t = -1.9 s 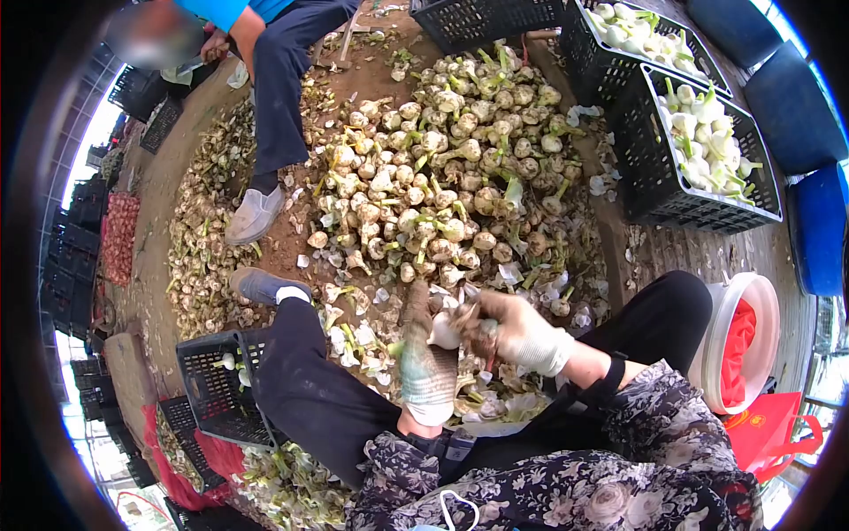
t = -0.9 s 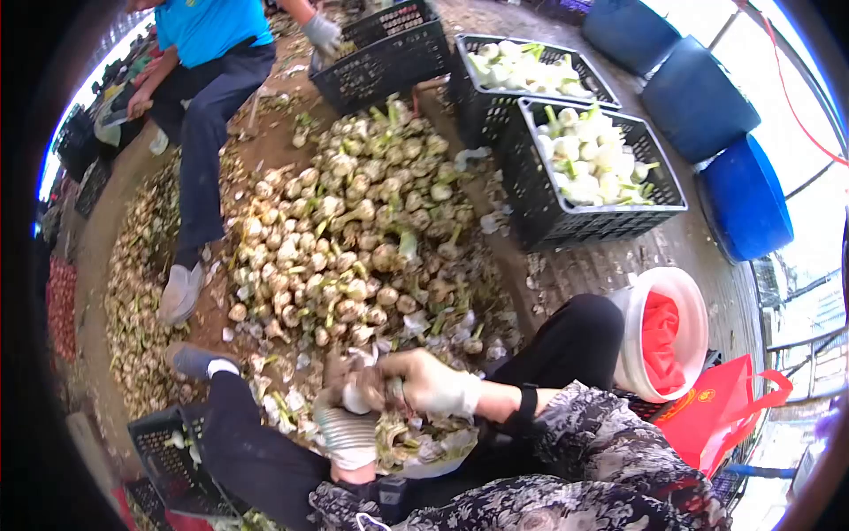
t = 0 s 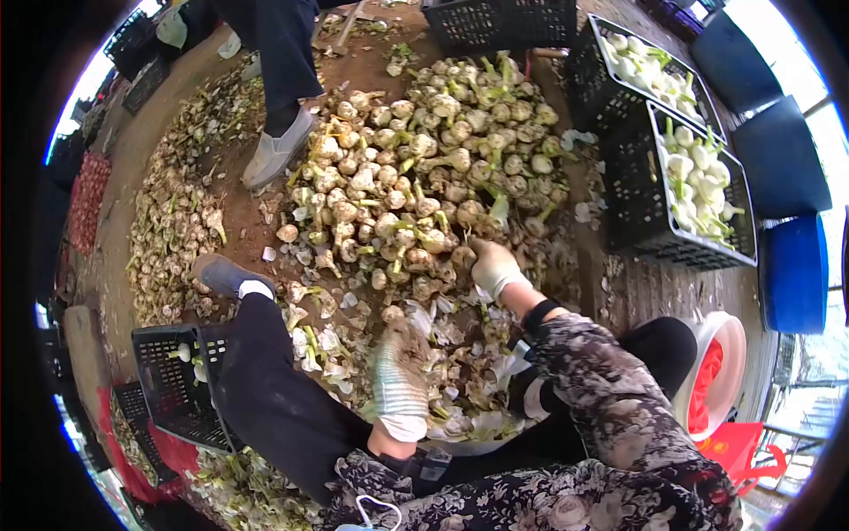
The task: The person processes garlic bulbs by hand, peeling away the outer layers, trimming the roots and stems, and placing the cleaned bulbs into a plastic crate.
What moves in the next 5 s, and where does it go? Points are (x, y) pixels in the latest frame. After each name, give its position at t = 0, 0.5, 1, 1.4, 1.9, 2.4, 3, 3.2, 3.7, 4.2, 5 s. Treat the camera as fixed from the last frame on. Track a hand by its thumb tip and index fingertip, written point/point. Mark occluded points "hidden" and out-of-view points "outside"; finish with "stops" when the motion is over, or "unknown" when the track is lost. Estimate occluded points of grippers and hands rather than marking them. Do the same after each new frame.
garlic bulb: (463, 258) (437, 303) (449, 335) (457, 342) (453, 336) (438, 342) (442, 339) (450, 345) (453, 347) (458, 348) (415, 363)
small red-handled knife: hidden hidden (472, 353) (489, 361) (490, 356) (485, 367) (502, 367) (501, 364) (499, 357) (500, 364) hidden
left hand: (397, 328)/(407, 320) (406, 331)/(425, 320) (460, 356)/(435, 317) (466, 362)/(447, 323) (464, 353)/(427, 308) (408, 323)/(448, 321) (459, 353)/(427, 310) (456, 362)/(446, 317) (459, 365)/(449, 321) (462, 367)/(452, 321) (394, 337)/(397, 309)
right hand: (478, 257)/(472, 238) (439, 304)/(444, 279) (458, 332)/(460, 307) (469, 342)/(468, 328) (473, 324)/(465, 321) (463, 348)/(456, 328) (481, 320)/(474, 329) (504, 295)/(493, 286) (476, 333)/(469, 323) (475, 342)/(478, 325) (477, 346)/(448, 293)

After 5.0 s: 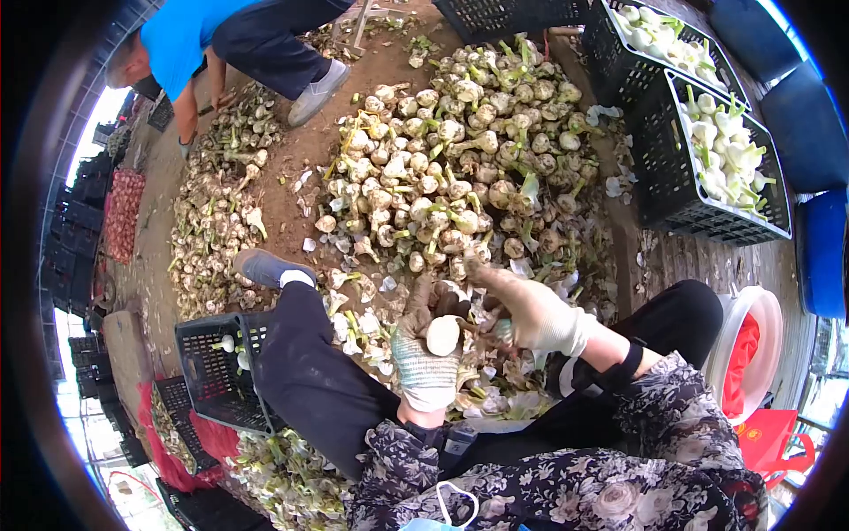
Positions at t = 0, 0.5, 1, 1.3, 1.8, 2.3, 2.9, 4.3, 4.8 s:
garlic bulb: (443, 335) (439, 333) (640, 193) hidden hidden hidden hidden hidden hidden
garlic bulb: hidden hidden hidden hidden (498, 333) (489, 313) (482, 316) (484, 334) (485, 328)
left hand: (422, 310)/(426, 283) (421, 308)/(431, 289) (432, 306)/(439, 282) (439, 306)/(452, 304) (472, 310)/(502, 304) (515, 334)/(474, 288) (469, 319)/(469, 291) (495, 353)/(492, 299) (490, 351)/(489, 302)
right hand: (504, 318)/(473, 265) (523, 348)/(509, 340) (674, 198)/(633, 166) (539, 300)/(543, 281) (525, 311)/(493, 294) (506, 301)/(506, 287) (505, 313)/(505, 291) (496, 323)/(495, 309) (514, 310)/(511, 298)

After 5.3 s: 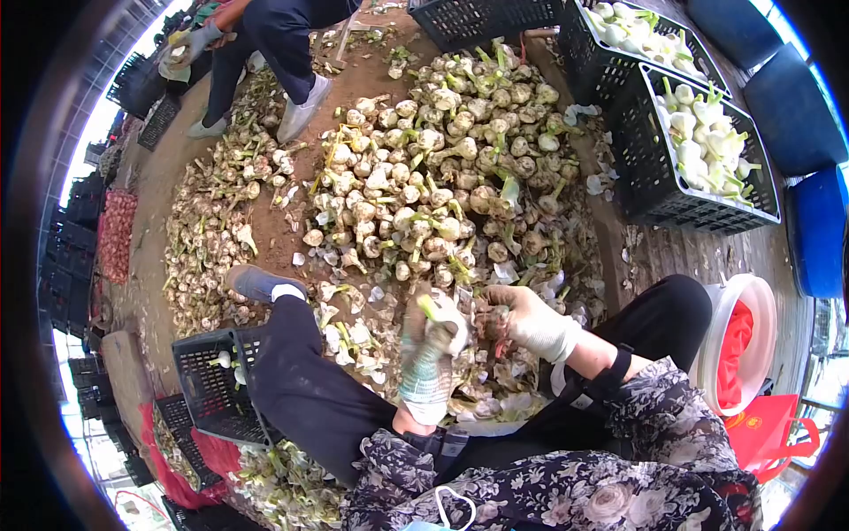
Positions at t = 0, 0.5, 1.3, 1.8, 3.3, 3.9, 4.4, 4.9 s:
small red-handled knife: (500, 345) (516, 297) hidden hidden hidden hidden hidden hidden
left hand: (448, 328)/(443, 292) (425, 310)/(432, 300) (397, 324)/(404, 314) (403, 317)/(409, 296) (428, 310)/(443, 297) (380, 308)/(385, 310) (384, 291)/(370, 281) (392, 221)/(412, 226)
right hand: (473, 319)/(466, 315) (506, 261)/(502, 265) (495, 328)/(480, 299) (511, 328)/(497, 314) (489, 272)/(481, 268) (490, 317)/(461, 308) (483, 311)/(446, 297) (493, 260)/(483, 234)

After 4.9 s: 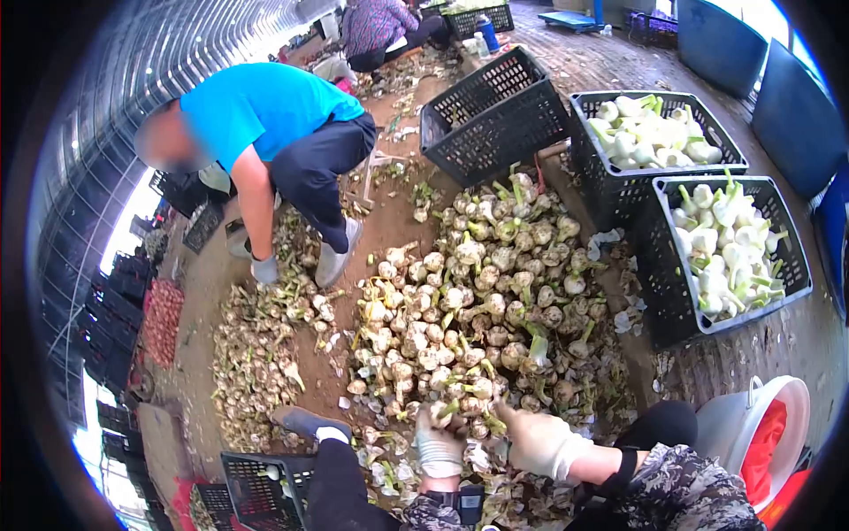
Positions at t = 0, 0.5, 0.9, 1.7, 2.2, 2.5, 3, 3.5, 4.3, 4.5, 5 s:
garlic bulb: (440, 413) (524, 410) (538, 411) (538, 416) (509, 415) (510, 415) (478, 445) (494, 463) (494, 457) (497, 468) (481, 462)
small red-handled knife: hidden hidden (565, 427) (569, 431) (562, 430) (558, 430) (549, 446) (539, 460) hidden hidden hidden
left hand: (421, 403)/(441, 407) (534, 424)/(517, 382) (555, 426)/(531, 392) (547, 429)/(540, 398) (524, 425)/(480, 386) (526, 428)/(504, 388) (485, 464)/(459, 415) (492, 485)/(484, 436) (492, 475)/(490, 439) (487, 482)/(493, 445) (470, 455)/(478, 429)
right hand: (508, 447)/(502, 420) (545, 399)/(539, 385) (560, 396)/(549, 389) (546, 413)/(538, 407) (541, 407)/(538, 385) (539, 401)/(530, 398) (543, 470)/(535, 469) (513, 450)/(511, 442) (517, 442)/(527, 434) (513, 447)/(524, 439) (502, 459)/(503, 445)

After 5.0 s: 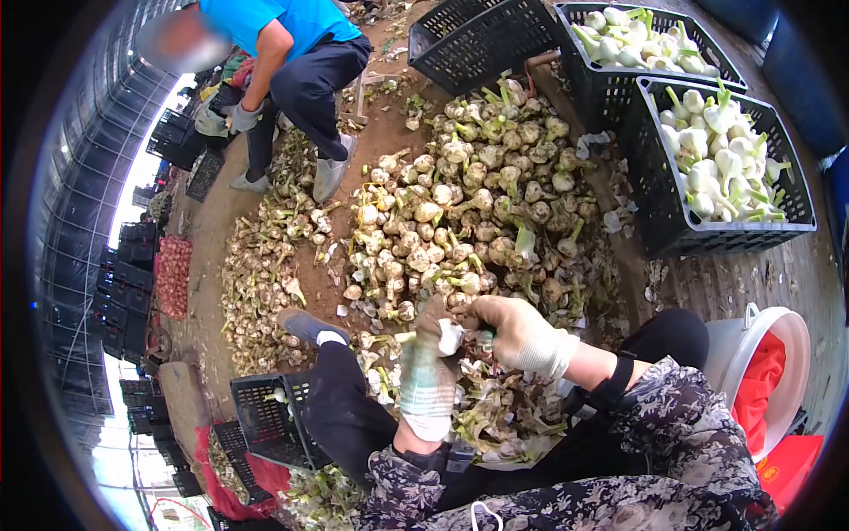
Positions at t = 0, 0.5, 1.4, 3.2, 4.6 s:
small red-handled knife: hidden (516, 348) (503, 340) hidden (685, 211)
left hand: (429, 321)/(444, 301) (420, 316)/(443, 298) (418, 312)/(420, 287) (437, 307)/(457, 299) (445, 313)/(456, 293)
right hand: (471, 338)/(472, 322) (480, 326)/(475, 326) (484, 317)/(483, 305) (452, 343)/(452, 303) (713, 179)/(686, 149)

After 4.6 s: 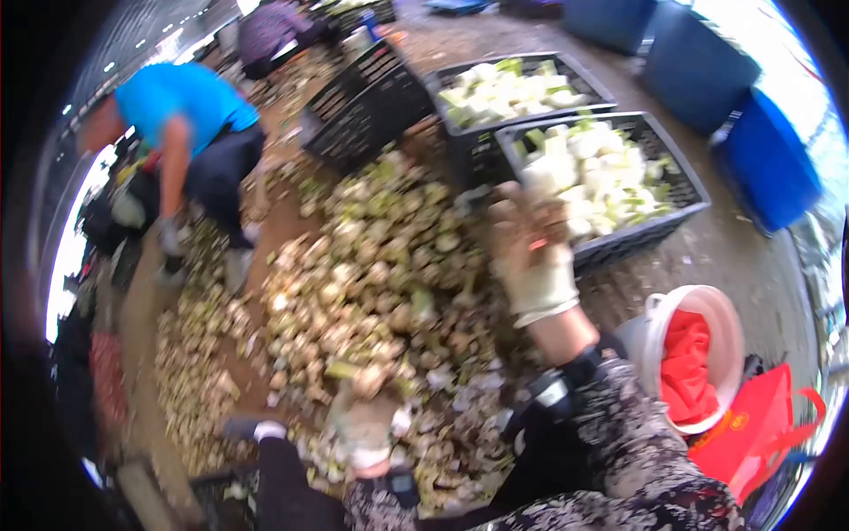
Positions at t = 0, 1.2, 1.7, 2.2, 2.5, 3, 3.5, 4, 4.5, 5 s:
garlic bulb: (367, 378) (369, 380) (365, 380) (364, 378) (364, 386) (360, 398) (375, 412) (377, 404) (362, 412) (358, 418)
small red-handled knife: (537, 244) (402, 386) (409, 390) (410, 392) (423, 383) (416, 395) (410, 406) (413, 403) (403, 396) hidden
left hand: (356, 381)/(362, 362) (392, 383)/(347, 359) (390, 389)/(343, 358) (364, 383)/(355, 359) (336, 391)/(363, 369) (354, 417)/(354, 388) (379, 427)/(363, 391) (373, 422)/(358, 385) (343, 396)/(345, 372) (336, 402)/(339, 380)
right hand: (559, 208)/(529, 191) (379, 358)/(377, 357) (379, 373)/(375, 363) (380, 374)/(384, 361) (390, 370)/(382, 365) (406, 374)/(388, 376) (376, 392)/(372, 385) (391, 388)/(387, 375) (377, 376)/(377, 367) (412, 398)/(410, 401)

